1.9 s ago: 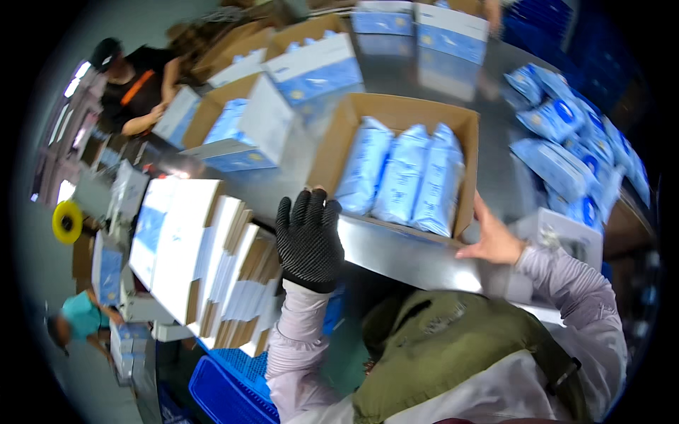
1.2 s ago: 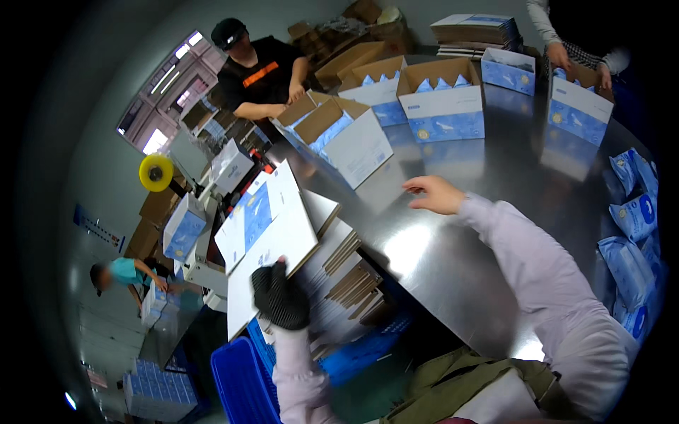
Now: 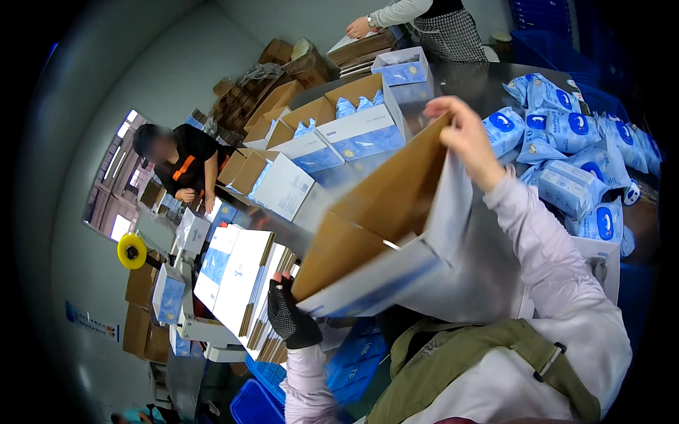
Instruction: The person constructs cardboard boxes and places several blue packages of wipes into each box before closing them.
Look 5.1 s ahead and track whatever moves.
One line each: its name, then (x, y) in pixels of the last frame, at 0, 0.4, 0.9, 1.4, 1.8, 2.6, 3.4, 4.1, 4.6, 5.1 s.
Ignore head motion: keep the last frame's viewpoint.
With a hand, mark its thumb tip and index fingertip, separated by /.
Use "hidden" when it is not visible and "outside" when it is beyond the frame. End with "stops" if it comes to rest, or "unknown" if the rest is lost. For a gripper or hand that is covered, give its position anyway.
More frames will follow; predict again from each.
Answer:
white and blue cardboard box: (382, 228) (403, 245) (397, 216) (416, 228) (396, 218) (412, 222) (359, 223) stops
blue pack of wipes: (568, 189) (568, 189) (568, 189) (568, 189) (560, 184) (408, 262) (337, 247) stops
blue pack of wipes: hidden hidden hidden hidden hidden hidden (560, 183) (492, 226) (467, 186) (353, 215)
blue pack of wipes: hidden hidden hidden hidden hidden hidden (582, 222) (563, 199) (504, 160) (368, 188)
left hand: (288, 289)/(287, 273) (362, 285)/(350, 251) (333, 263)/(329, 242) (353, 251)/(337, 227) (343, 239)/(338, 224) (347, 227)/(340, 222) (515, 212)/(514, 185) (459, 224)/(463, 197) (486, 213)/(436, 197) (347, 214)/(330, 208)
right hand: (440, 143)/(428, 121) (396, 205)/(379, 178) (489, 255)/(476, 214) (471, 229)/(464, 233) (557, 206)/(556, 164) (411, 265)/(396, 255) (573, 198)/(565, 166) (571, 210)/(561, 176) (508, 182)/(502, 148) (367, 183)/(367, 168)

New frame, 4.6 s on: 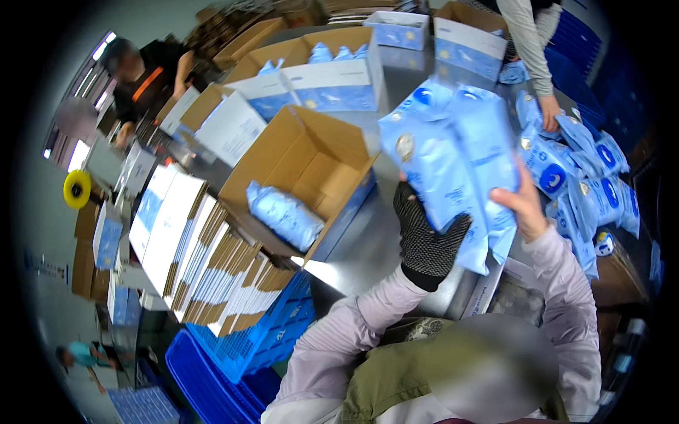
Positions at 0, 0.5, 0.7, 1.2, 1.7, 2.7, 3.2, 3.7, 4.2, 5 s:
white and blue cardboard box: (300, 185) (300, 185) (300, 185) (316, 187) (391, 238) (373, 240) (354, 207) (180, 124) stops
white and blue cardboard box: hidden hidden hidden hidden hidden (165, 227) (165, 227) (156, 231) (277, 186) (320, 195)
blue pack of wipes: (437, 180) (298, 177) (296, 177) (378, 229) (378, 229) (378, 229) (378, 229) (378, 229) hidden hidden
blue pack of wipes: (488, 164) (322, 148) (322, 162) (414, 223) (414, 223) (414, 223) (414, 223) hidden hidden hidden
left hand: (451, 216)/(397, 181) (292, 174)/(274, 164) (320, 190)/(307, 174) (334, 241)/(340, 218) (370, 321)/(387, 295) (395, 335)/(399, 303) (268, 253)/(258, 228) (183, 249)/(173, 235) (203, 231)/(205, 216) (274, 203)/(262, 178)
right hand: (488, 193)/(490, 151) (321, 145)/(327, 126) (335, 169)/(334, 153) (498, 311)/(501, 274) (532, 290)/(531, 281) (518, 275)/(521, 271) (406, 280)/(436, 224) (260, 166)/(255, 139) (436, 62)/(437, 64) (321, 154)/(326, 130)

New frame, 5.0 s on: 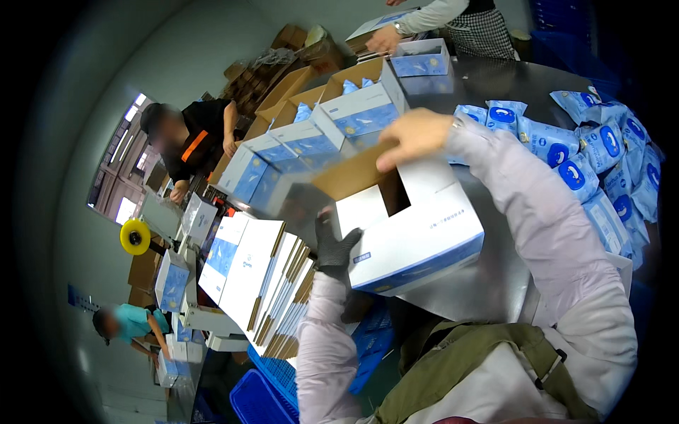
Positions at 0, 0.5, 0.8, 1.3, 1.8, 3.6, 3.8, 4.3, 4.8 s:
white and blue cardboard box: (398, 217) (429, 212) (437, 222) (396, 222) (412, 207) (353, 206) (353, 206) (353, 206) (385, 213)
blue pack of wipes: (467, 122) (467, 122) (467, 122) (463, 134) (442, 70) (349, 233) stops
blue pack of wipes: hidden hidden hidden hidden hidden (490, 243) (484, 241) (343, 192) (369, 203)
blue pack of wipes: hidden hidden hidden hidden hidden (510, 206) (500, 210) (348, 151) (418, 211)
left hand: (352, 233)/(339, 213) (390, 265)/(394, 247) (392, 265)/(389, 237) (337, 242)/(328, 232) (355, 226)/(346, 219) (464, 237)/(463, 236) (497, 246)/(485, 242) (395, 184)/(362, 173) (396, 191)/(372, 175)
right hand: (394, 183)/(392, 162) (498, 213)/(486, 192) (479, 206)/(469, 196) (477, 140)/(446, 121) (478, 104)/(454, 83) (523, 215)/(511, 190) (514, 229)/(496, 203) (360, 157)/(346, 127) (432, 254)/(432, 237)

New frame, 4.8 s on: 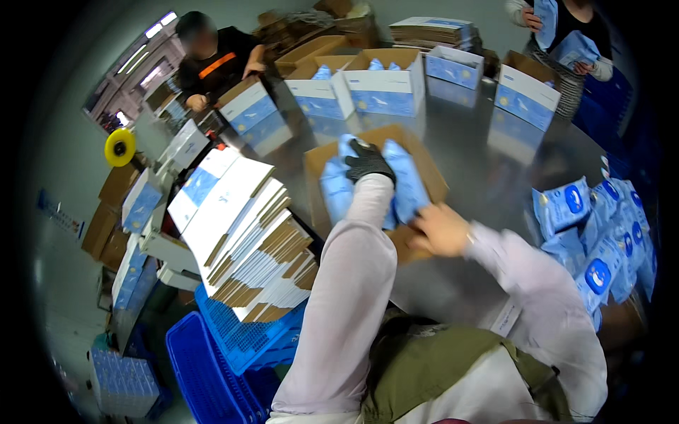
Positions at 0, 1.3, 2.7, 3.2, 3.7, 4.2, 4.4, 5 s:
white and blue cardboard box: (377, 191) (379, 226) (418, 222) (383, 210) (331, 130) (289, 100) stops
white and blue cardboard box: hidden hidden (235, 193) (235, 193) (225, 187) (252, 198) (384, 192) (409, 219)
blue pack of wipes: (366, 175) (400, 225) (400, 225) (400, 225) (400, 225) hidden hidden hidden
left hand: (394, 173)/(376, 151) (388, 199)/(388, 180) (406, 294)/(423, 283) (388, 292)/(404, 280) (265, 202)/(238, 184) (183, 256)/(173, 243) (276, 215)/(271, 200) (343, 229)/(342, 222)
right hand: (413, 245)/(417, 229) (548, 320)/(551, 321) (461, 236)/(458, 225) (457, 224)/(461, 198) (358, 184)/(359, 160) (480, 117)/(480, 106) (493, 129)/(502, 129) (423, 179)/(433, 150)

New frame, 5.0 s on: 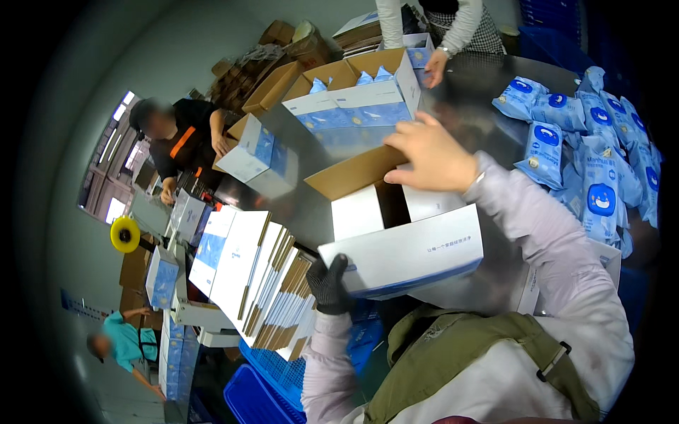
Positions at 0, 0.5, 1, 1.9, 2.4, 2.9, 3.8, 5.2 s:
white and blue cardboard box: (395, 228) (420, 203) (399, 230) (407, 221) (396, 214) (353, 207) (353, 207) (371, 196)
blue pack of wipes: (542, 152) (542, 152) (542, 152) (487, 69) (371, 232) stops
blue pack of wipes: (601, 199) (601, 199) (601, 199) (601, 199) (601, 199) (534, 192) (414, 106) (442, 228)
blue pack of wipes: hidden hidden hidden hidden hidden (595, 190) (501, 91) (478, 221)
left hand: (342, 257)/(340, 249) (355, 245)/(362, 236) (327, 253)/(306, 223) (336, 225)/(333, 212) (332, 209)/(324, 199) (508, 198)/(493, 184) (466, 181)/(393, 165) (408, 267)/(405, 229)
right hand: (395, 184)/(396, 151) (494, 227)/(483, 198) (459, 244)/(460, 243) (501, 107)/(494, 69) (438, 235)/(423, 212) (546, 203)/(549, 172) (515, 165)/(525, 88) (451, 228)/(439, 210)

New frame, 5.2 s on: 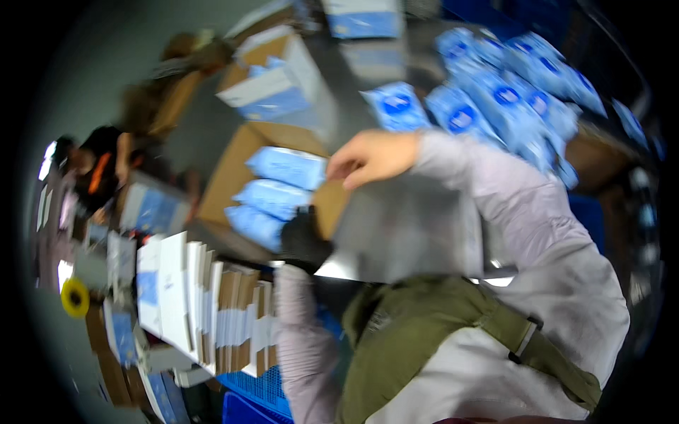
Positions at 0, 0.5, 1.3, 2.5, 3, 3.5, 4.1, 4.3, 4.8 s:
white and blue cardboard box: (271, 191) (365, 210) (367, 208) (276, 205) (149, 200) stops
white and blue cardboard box: hidden hidden (161, 289) (161, 289) (157, 301) (248, 208) (268, 219) (272, 217) (300, 198)
left hand: (324, 248)/(310, 213) (387, 297)/(389, 244) (400, 293)/(395, 251) (241, 269)/(215, 247) (186, 306)/(176, 302) (196, 295)/(188, 282) (261, 294)/(249, 257) (249, 261)/(228, 242) (260, 234)/(259, 220)
right hand: (348, 198)/(332, 185) (494, 229)/(488, 214) (402, 205)/(377, 161) (384, 180)/(369, 180) (252, 206)/(247, 201) (326, 68)/(322, 78) (248, 178)/(227, 142) (253, 191)/(247, 156) (313, 227)/(296, 183)

